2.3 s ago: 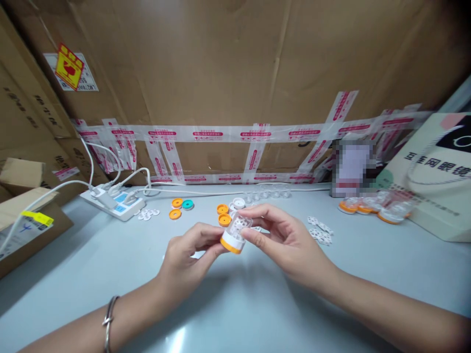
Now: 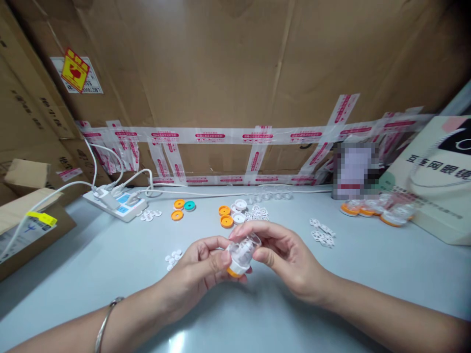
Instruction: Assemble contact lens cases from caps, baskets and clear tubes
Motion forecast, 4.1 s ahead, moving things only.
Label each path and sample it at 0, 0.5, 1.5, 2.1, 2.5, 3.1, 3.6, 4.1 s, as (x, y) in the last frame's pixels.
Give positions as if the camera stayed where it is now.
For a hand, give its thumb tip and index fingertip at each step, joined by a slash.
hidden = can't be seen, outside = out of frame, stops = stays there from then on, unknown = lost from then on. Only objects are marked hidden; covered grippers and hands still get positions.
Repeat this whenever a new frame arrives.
clear lens case with orange cap: (242, 255) (234, 244) (233, 250) (230, 241) (236, 250) (236, 253) (227, 247) (234, 259)
left hand: (236, 256)/(244, 254) (241, 254)/(235, 247) (241, 261)/(235, 254) (234, 242)/(228, 245) (241, 265)/(234, 254) (232, 246)/(242, 247) (230, 246)/(232, 233) (229, 265)/(231, 252)
right hand: (251, 251)/(237, 240) (243, 236)/(237, 214) (243, 253)/(237, 246) (232, 274)/(227, 216) (241, 262)/(232, 226) (235, 272)/(231, 228) (239, 239)/(224, 238) (239, 263)/(225, 255)

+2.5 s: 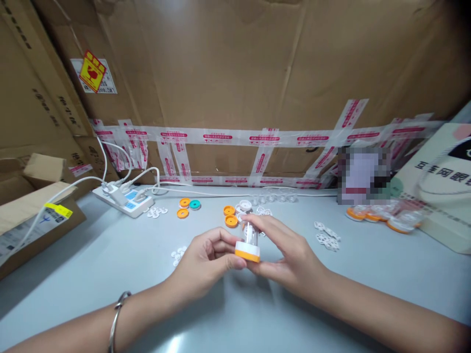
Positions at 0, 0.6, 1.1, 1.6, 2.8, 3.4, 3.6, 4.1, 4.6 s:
clear lens case with orange cap: (249, 243) (249, 245) (240, 240) (245, 253) (245, 237) (264, 233) (370, 219) (390, 227) (390, 222)
left hand: (250, 260)/(242, 250) (242, 241)/(251, 243) (239, 242)/(240, 230) (236, 261)/(238, 248) (240, 251)/(243, 215) (244, 269)/(243, 223) (220, 228)/(223, 209) (159, 210)/(160, 208) (182, 205)/(183, 208)
right hand: (248, 258)/(241, 223) (243, 267)/(240, 225) (248, 235)/(232, 235) (248, 258)/(234, 250) (245, 239)/(236, 236) (260, 236)/(258, 229) (354, 224)/(365, 216) (374, 226)/(404, 218) unknown

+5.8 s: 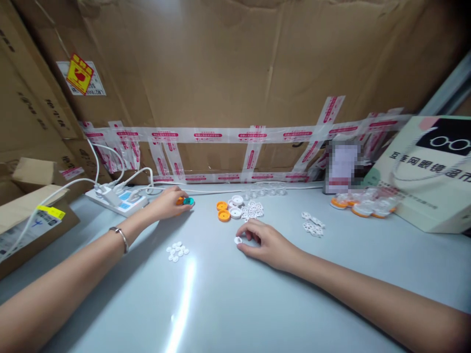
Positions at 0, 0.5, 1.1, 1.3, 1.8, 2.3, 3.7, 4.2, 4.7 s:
teal round cap: (189, 201) (190, 201) (239, 240) (241, 241) (236, 243) stops
left hand: (193, 206)/(189, 200) (194, 204)/(189, 199) (240, 249)/(241, 239) (242, 249)/(242, 239) (208, 229)/(210, 218) (153, 240)/(151, 240) (149, 237)/(149, 243) (186, 236)/(187, 241) (231, 237)/(232, 241)
right hand: (241, 245)/(238, 240) (263, 234)/(269, 232) (267, 238)/(271, 234) (264, 240)/(267, 236) (258, 240)/(248, 238) (253, 238)/(245, 242) (249, 239)/(244, 240) (239, 249)/(237, 238) (237, 248)/(231, 236)

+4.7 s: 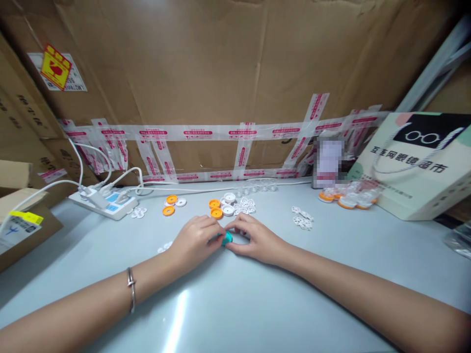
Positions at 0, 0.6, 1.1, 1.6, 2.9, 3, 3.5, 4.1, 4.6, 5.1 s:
small white gear: hidden hidden hidden hidden hidden hidden hidden (174, 246) (212, 229) (224, 237)
left hand: (223, 235)/(224, 238) (223, 235)/(225, 241) (223, 240)/(228, 242) (220, 242)/(230, 242) (220, 243)/(230, 244) (220, 244)/(229, 245) (181, 231)/(182, 230) (174, 247)/(173, 248) (215, 231)/(216, 235) (212, 233)/(215, 237)
right hand: (229, 245)/(223, 233) (229, 246)/(224, 234) (229, 246)/(224, 235) (230, 247)/(224, 235) (231, 246)/(228, 247) (231, 246)/(229, 248) (231, 245)/(226, 237) (232, 244)/(226, 236) stops

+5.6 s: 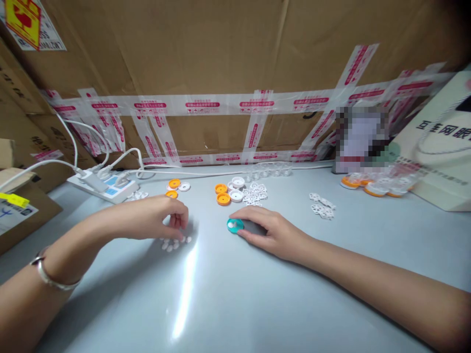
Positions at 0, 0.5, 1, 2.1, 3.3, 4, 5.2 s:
teal round cap: (235, 226) (235, 228) (235, 228) (235, 227) (235, 227) (234, 243) (235, 245)
small white gear: (182, 239) (182, 233) (236, 225) (237, 225) (237, 226) (236, 244) (235, 240)
left hand: (178, 236)/(179, 233) (180, 231)/(182, 238) (230, 225)/(237, 228) (229, 236)/(231, 231) (228, 234)/(229, 228) (235, 253)/(236, 252) (233, 250)/(235, 254)
right hand: (241, 231)/(229, 223) (242, 236)/(234, 217) (241, 231)/(232, 229) (247, 226)/(242, 228) (249, 228)/(237, 224) (241, 244)/(239, 246) (245, 244)/(241, 251)

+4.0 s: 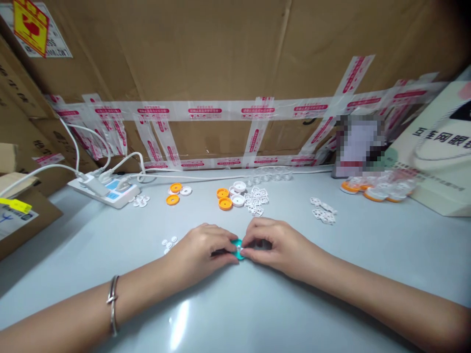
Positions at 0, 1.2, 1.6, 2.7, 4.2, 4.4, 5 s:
left hand: (239, 259)/(240, 258) (237, 256)/(240, 260) (238, 256)/(241, 260) (240, 254)/(243, 251) (236, 255)/(239, 260) (234, 254)/(239, 256) (221, 220)/(226, 219)
right hand: (245, 250)/(243, 251) (249, 250)/(245, 257) (251, 254)/(244, 259) (248, 261)/(241, 250) (240, 266)/(244, 262) (240, 267)/(239, 246) (248, 263)/(237, 237)

